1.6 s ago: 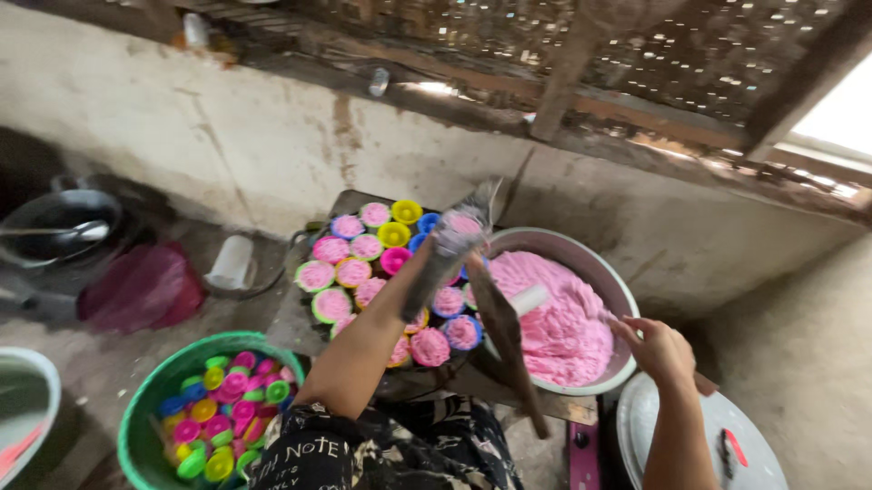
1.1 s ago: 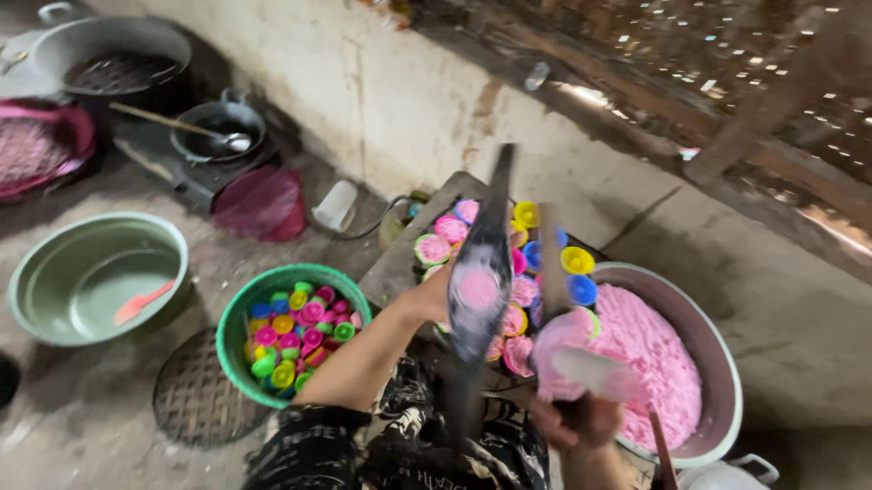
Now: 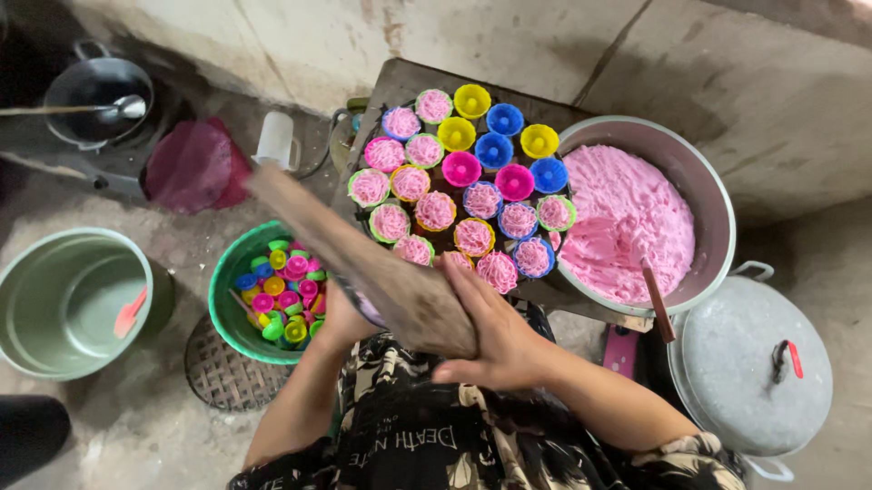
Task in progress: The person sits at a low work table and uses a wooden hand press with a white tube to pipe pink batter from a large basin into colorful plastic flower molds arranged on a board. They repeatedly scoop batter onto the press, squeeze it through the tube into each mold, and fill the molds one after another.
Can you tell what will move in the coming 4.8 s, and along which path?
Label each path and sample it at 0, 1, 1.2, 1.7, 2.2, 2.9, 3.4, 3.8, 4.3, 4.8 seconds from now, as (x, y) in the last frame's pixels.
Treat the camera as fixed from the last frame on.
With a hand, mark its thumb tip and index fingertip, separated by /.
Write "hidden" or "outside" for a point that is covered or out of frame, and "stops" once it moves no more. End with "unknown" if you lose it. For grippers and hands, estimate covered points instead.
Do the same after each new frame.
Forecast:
dark wooden press handle with metal barrel: (368, 302) (592, 159) (574, 157) (551, 151) (545, 157) (563, 135) (519, 134) (502, 131) (499, 134) (492, 142)
wooden press handle with white plunger: (402, 293) (662, 130) (623, 133) (590, 135) (582, 145) (599, 109) (546, 115) (526, 114) (521, 121) (510, 127)
left hand: (412, 306)/(397, 257) outside (500, 8)/(545, 11) (469, 7)/(501, 25) (472, 19)/(499, 45) outside (413, 5)/outside (400, 5)/outside (398, 7)/(448, 8) (391, 9)/(439, 17)
right hand: (440, 379)/(442, 270) (716, 208)/(631, 212) (679, 198)/(618, 197) (647, 204)/(616, 211) (631, 215)/(615, 204) (657, 191)/(615, 197) (603, 155)/(580, 187) (581, 150)/(577, 180) (573, 163)/(568, 180) (563, 173)/(557, 183)

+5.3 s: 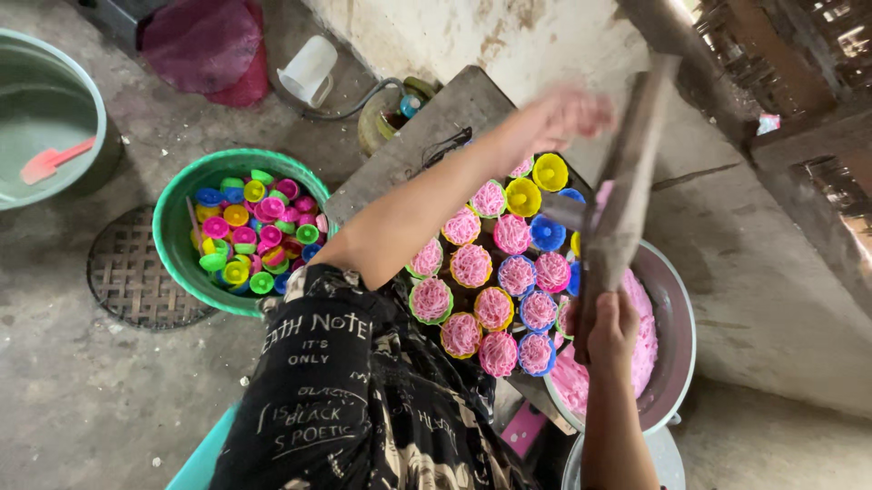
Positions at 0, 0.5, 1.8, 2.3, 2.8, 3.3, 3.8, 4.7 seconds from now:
dark wooden press handle with metal barrel: (591, 218) (726, 343) (282, 341) (279, 292) (331, 324) (538, 336) (618, 396) (644, 377)
wooden press handle with white plunger: (621, 211) (790, 362) (475, 306) (433, 292) (470, 337) (559, 402) (566, 389) (591, 373)
wooden-handled batter spatula: (605, 416) (605, 416) (598, 413) (639, 461) (588, 425) (683, 471) outside outside
left hand: (581, 105)/(620, 109) (669, 334)/(672, 328) (339, 328)/(339, 299) (304, 309)/(327, 286) (354, 343)/(373, 308) (544, 371)/(557, 346) (608, 388)/(624, 373) (649, 377)/(655, 354)
right hand: (606, 294)/(587, 287) (791, 350)/(838, 340) (588, 390)/(592, 408) (636, 463)/(631, 460) (581, 424)/(578, 422) (674, 485)/(664, 464) (760, 489)/(771, 464) outside

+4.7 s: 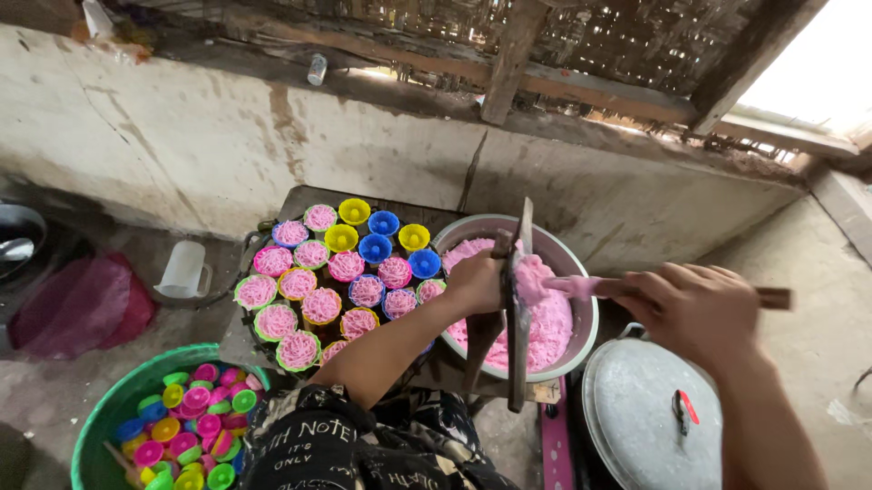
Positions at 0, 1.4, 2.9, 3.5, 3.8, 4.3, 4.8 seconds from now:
dark wooden press handle with metal barrel: (519, 293) (503, 285) (501, 265) (529, 270) (498, 245) (422, 232) (327, 329)
wooden press handle with white plunger: (484, 320) (469, 317) (488, 300) (503, 316) (489, 301) (471, 316) (426, 393)
wooden-handled batter spatula: (627, 289) (573, 285) (595, 293) (582, 280) (564, 320) (589, 327) (546, 356)
left hand: (519, 289)/(514, 271) (495, 280)/(489, 267) (498, 256)/(494, 251) (513, 263)/(510, 252) (499, 247)/(497, 240) (447, 249)/(446, 240) (371, 374)/(381, 340)
right hand: (616, 294)/(629, 283) (571, 295)/(575, 279) (588, 305)/(597, 294) (579, 296)/(591, 289) (571, 323)/(577, 321) (585, 334)/(595, 325) (479, 391)/(400, 403)

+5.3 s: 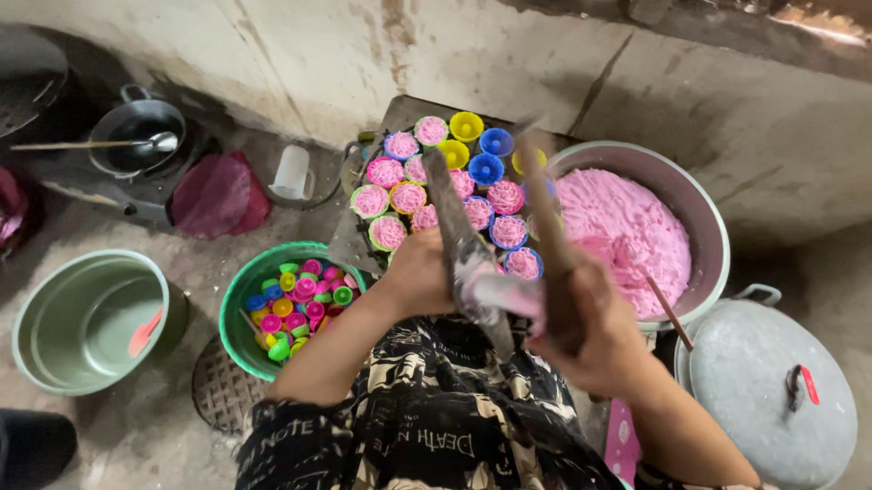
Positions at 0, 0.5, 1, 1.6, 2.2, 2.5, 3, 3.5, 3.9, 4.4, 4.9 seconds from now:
dark wooden press handle with metal barrel: (474, 272) (380, 304) (214, 384) (278, 367) (293, 345) (299, 349) (232, 265) (383, 309) (488, 321) (491, 268) (467, 271)
wooden press handle with white plunger: (559, 279) (405, 277) (112, 401) (211, 368) (228, 347) (236, 361) (277, 340) (413, 280) (570, 262) (541, 221) (499, 235)
round tray of colorful flower molds: (447, 197) (447, 197) (454, 214) (448, 214) (451, 215) (458, 216) (462, 228) (453, 223) stops
left hand: (478, 293)/(483, 266) (410, 323)/(405, 291) (238, 382)/(241, 342) (271, 383)/(275, 348) (283, 371)/(285, 337) (278, 374)/(279, 341) (301, 350)/(302, 320) (395, 321)/(395, 294) (432, 214)/(482, 129) (401, 130)/(451, 94) (350, 161)/(391, 146)
right hand: (531, 339)/(579, 258) (457, 344)/(450, 262) (560, 221)/(552, 227) (513, 298)/(504, 301) (568, 240)/(555, 244) (552, 245)/(543, 248) (515, 318)/(505, 322) (560, 357)/(518, 335) (639, 361)/(527, 357) (615, 283)/(545, 300) (561, 280)/(527, 286)

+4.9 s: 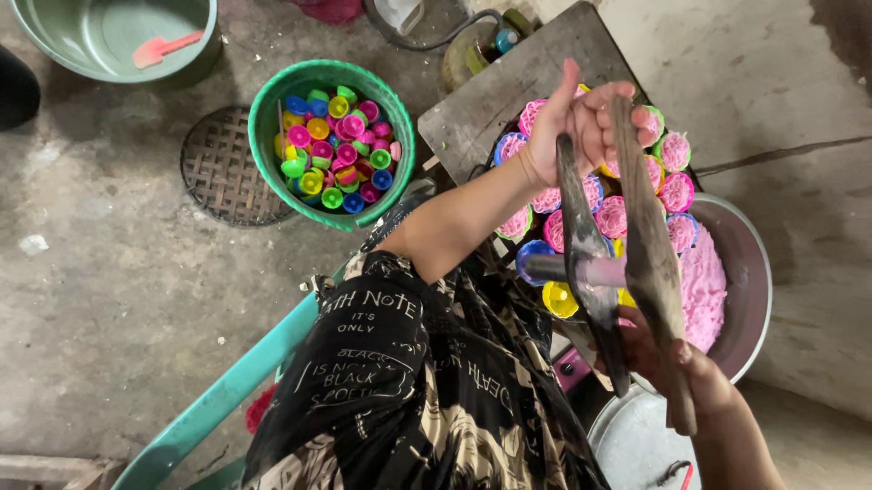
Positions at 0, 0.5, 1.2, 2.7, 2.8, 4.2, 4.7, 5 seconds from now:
dark wooden press handle with metal barrel: (589, 269) (600, 273) (583, 267) (639, 255) (641, 253) (636, 240) (680, 257) (748, 309)
wooden press handle with white plunger: (654, 265) (651, 272) (627, 270) (679, 259) (683, 258) (667, 246) (714, 254) (805, 321)
left hand: (563, 66)/(628, 91) (570, 74)/(625, 102) (560, 68)/(608, 111) (650, 60)/(709, 92) (654, 59)/(710, 92) (663, 54)/(730, 91) (677, 254)/(700, 233) (700, 291)/(705, 280)
right hand: (684, 351)/(612, 312) (671, 362)/(631, 328) (641, 365)/(614, 321) (696, 319)/(663, 333) (700, 315)/(669, 331) (665, 316)/(660, 308) (681, 322)/(664, 312) (805, 301)/(835, 304)

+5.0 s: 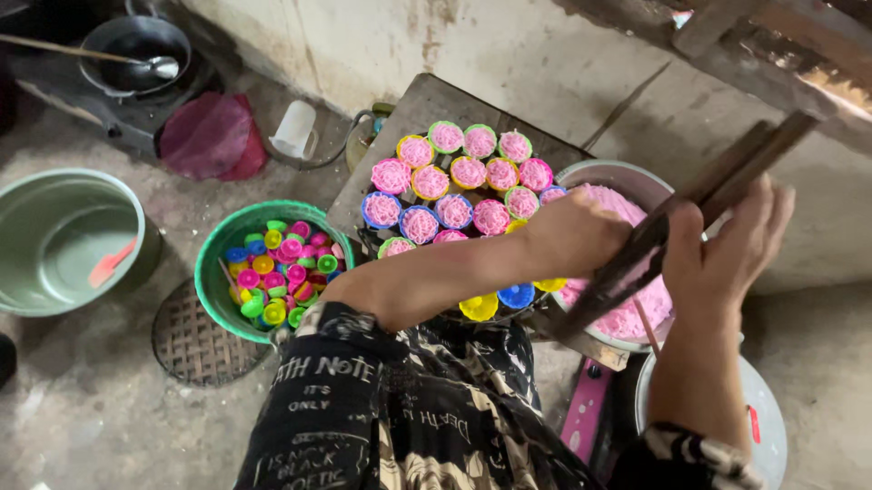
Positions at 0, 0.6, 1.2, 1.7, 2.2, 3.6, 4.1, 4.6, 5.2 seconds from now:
dark wooden press handle with metal barrel: (647, 245) (525, 264) (467, 205) (430, 214) (451, 216) (651, 250) (647, 235) (652, 240) (628, 228)
wooden press handle with white plunger: (688, 231) (739, 350) (616, 265) (574, 252) (567, 274) (601, 289) (589, 281) (600, 285) (594, 277)
wooden-handled batter spatula: (644, 324) (644, 324) (634, 321) (638, 328) (629, 329) outside (814, 266) (823, 271) (856, 263)
left hand: (608, 250)/(607, 237) (510, 279)/(523, 262) (523, 241)/(520, 208) (487, 244)/(491, 221) (505, 246)/(510, 214) (645, 244)/(642, 228) (640, 230)/(642, 217) (646, 236)/(645, 222) (638, 215)/(639, 204)
right hand: (676, 213)/(700, 203) (826, 327)/(843, 328) (636, 333)/(638, 337) (643, 338)/(641, 338) (634, 333)/(631, 330) (838, 270)/(869, 258) (794, 282)/(797, 259) (806, 285)/(829, 273) (828, 278)/(845, 263)

